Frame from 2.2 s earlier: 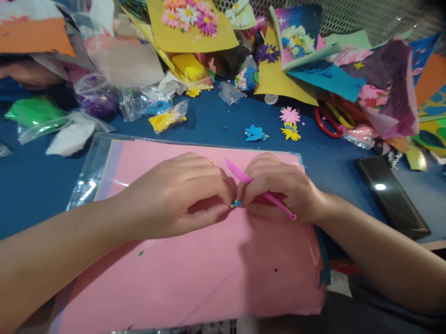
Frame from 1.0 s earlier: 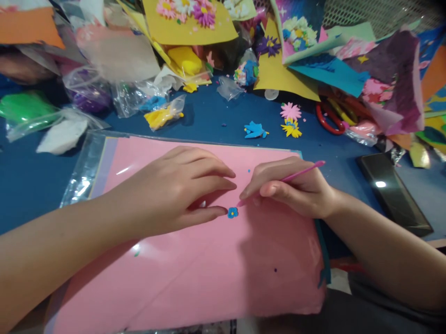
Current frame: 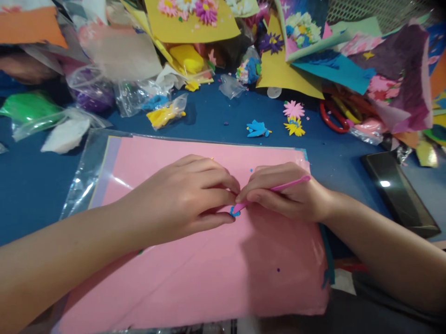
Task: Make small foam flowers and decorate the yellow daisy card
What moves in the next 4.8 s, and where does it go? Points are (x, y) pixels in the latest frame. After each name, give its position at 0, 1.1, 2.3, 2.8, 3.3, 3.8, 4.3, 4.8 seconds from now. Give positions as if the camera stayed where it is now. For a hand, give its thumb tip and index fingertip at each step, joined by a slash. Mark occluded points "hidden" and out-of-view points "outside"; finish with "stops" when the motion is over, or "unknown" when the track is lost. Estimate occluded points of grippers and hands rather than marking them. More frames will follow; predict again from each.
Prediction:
pink plastic sculpting tool: (274, 190) (276, 185) (278, 188) (277, 188) (278, 183) (262, 206) (262, 214) (261, 214)
left hand: (236, 214)/(234, 205) (234, 212)/(234, 204) (234, 211)/(233, 204) (234, 211)/(233, 204) (234, 212)/(236, 203) (231, 210)/(230, 207) (233, 205)/(231, 211) (232, 202)/(230, 210)
right hand: (246, 197)/(240, 208) (247, 190)/(242, 206) (249, 193)/(244, 207) (247, 192)/(243, 205) (251, 186)/(245, 206) (249, 199)/(244, 200) (243, 212)/(242, 210) (244, 211)/(244, 211)

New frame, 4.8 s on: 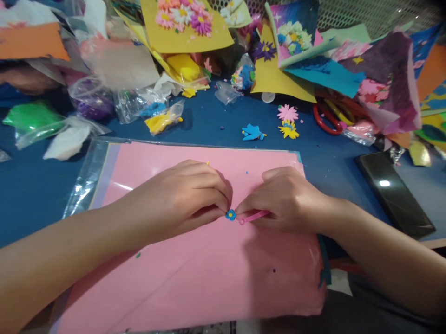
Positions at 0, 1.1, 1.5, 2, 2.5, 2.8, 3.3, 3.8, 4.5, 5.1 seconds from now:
pink plastic sculpting tool: (256, 216) (267, 213) (272, 204) (312, 146) (308, 144) (298, 147) (280, 139) (246, 191) (272, 158) (254, 184)
small blue flower with yellow center: (231, 215) (233, 206) (232, 193) (223, 174) (218, 163) (215, 170) (215, 170) hidden hidden hidden
spiky blue foam clay scrap: (252, 133) (252, 133) (252, 133) (252, 133) (252, 133) (252, 133) (252, 133) (225, 187) (242, 155) (232, 191)
left hand: (228, 205)/(226, 212) (215, 174)/(231, 177) (217, 168)/(243, 180) (196, 127)/(236, 161) (191, 125)/(224, 153) (204, 131)/(222, 141) (173, 120)/(184, 118) (225, 200)/(230, 180) (218, 170)/(214, 168) (224, 195)/(236, 185)
right hand: (239, 213)/(240, 214) (244, 206)/(239, 205) (247, 198)/(239, 192) (281, 143)/(259, 163) (276, 137)/(260, 157) (267, 145)/(257, 160) (263, 141)/(258, 131) (239, 186)/(240, 189) (250, 159)/(248, 163) (242, 183)/(237, 188)

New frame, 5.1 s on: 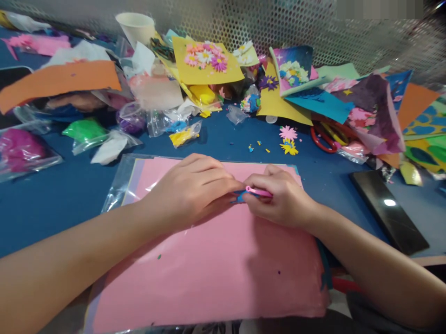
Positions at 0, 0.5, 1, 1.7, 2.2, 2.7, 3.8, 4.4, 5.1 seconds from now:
pink plastic sculpting tool: (259, 192) (274, 185) (275, 194) (275, 181) (274, 182) (274, 183) (278, 191) (274, 214) (281, 191)
spiky blue foam clay scrap: (241, 197) (252, 193) (263, 169) stops
small blue foam clay piece: hidden (229, 188) (238, 191) (239, 189) (239, 186) (237, 187) (238, 189) (236, 187) (239, 194)
left hand: (235, 200)/(244, 191) (234, 191)/(233, 191) (238, 190)/(243, 188) (238, 188)/(239, 190) (239, 190)/(245, 192) (236, 189)/(237, 203) (234, 188)/(241, 200) (237, 190)/(243, 196) (239, 190)/(239, 205)
right hand: (249, 190)/(244, 195) (256, 184)/(254, 194) (241, 191)/(245, 191) (243, 189)/(243, 197) (240, 189)/(243, 185) (238, 195)/(237, 190) (238, 190)/(236, 191) (243, 196)/(245, 196) (238, 198)/(236, 196)

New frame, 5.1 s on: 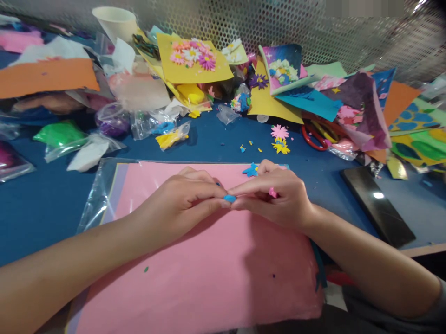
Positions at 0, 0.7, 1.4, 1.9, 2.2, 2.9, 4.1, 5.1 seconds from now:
pink plastic sculpting tool: (272, 193) (262, 197) (267, 206) (277, 204) (267, 200) (273, 171) (261, 184) (248, 198)
small blue foam clay piece: (230, 198) (230, 195) (233, 195) (221, 183) (227, 191) (206, 170) hidden hidden
tiny blue foam clay petal: hidden hidden hidden hidden hidden hidden (242, 185) (239, 196)
left hand: (229, 195)/(230, 209) (229, 194)/(225, 196) (234, 198)/(237, 202) (223, 185)/(232, 194) (229, 192)/(218, 208) (214, 173)/(213, 170) (231, 198)/(211, 192) (227, 193)/(223, 193)
right hand: (228, 202)/(227, 201) (230, 195)/(228, 199) (234, 194)/(243, 199) (244, 190)/(233, 195) (233, 192)/(222, 193) (247, 170)/(257, 185) (236, 186)/(245, 191) (241, 193)/(242, 199)

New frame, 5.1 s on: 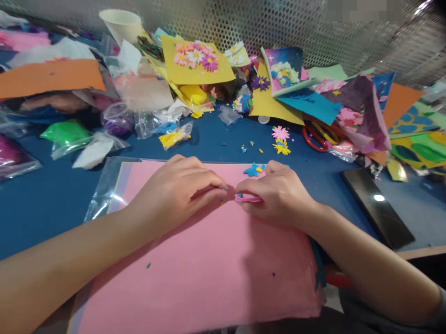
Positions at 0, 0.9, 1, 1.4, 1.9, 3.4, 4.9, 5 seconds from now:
pink plastic sculpting tool: (248, 198) (262, 213) (268, 201) (268, 194) (260, 201) (242, 220) (261, 186) (278, 171)
tiny blue foam clay petal: (240, 195) (239, 199) (239, 199) (240, 200) hidden (228, 221) (231, 218) (231, 218)
left hand: (229, 191)/(225, 192) (233, 201)/(227, 205) (231, 198)/(231, 201) (228, 189)/(233, 191) (228, 197)/(226, 199) (235, 218)/(226, 213) (230, 199)/(221, 198) (231, 196)/(220, 194)
right hand: (242, 193)/(243, 198) (243, 199)/(241, 206) (246, 194)/(240, 198) (246, 188)/(237, 193) (236, 197)/(239, 205) (217, 234)/(237, 223) (238, 191)/(242, 198) (246, 179)/(245, 186)

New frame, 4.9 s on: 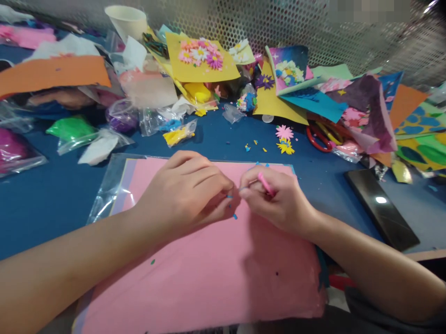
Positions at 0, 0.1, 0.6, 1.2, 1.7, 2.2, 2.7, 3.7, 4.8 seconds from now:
pink plastic sculpting tool: (266, 185) (283, 170) (266, 180) (263, 186) (270, 181) (264, 193) (264, 186) (270, 178) (275, 178)
small blue foam clay piece: (229, 196) (227, 194) (236, 188) (235, 188) (237, 179) (235, 188) hidden hidden hidden
left hand: (234, 197)/(225, 196) (235, 194)/(224, 192) (236, 195)/(230, 192) (238, 191)/(225, 190) (227, 179)/(236, 182) (243, 191)/(226, 179) (236, 189)/(229, 189) (235, 191)/(242, 183) (240, 191)/(240, 191)
right hand: (243, 189)/(246, 197) (250, 177)/(250, 184) (231, 186)/(236, 197) (233, 185)/(240, 195) (240, 175)/(234, 184) (236, 188)/(223, 188) (238, 185)/(243, 198) (233, 188)/(233, 199) (237, 185)/(238, 194)

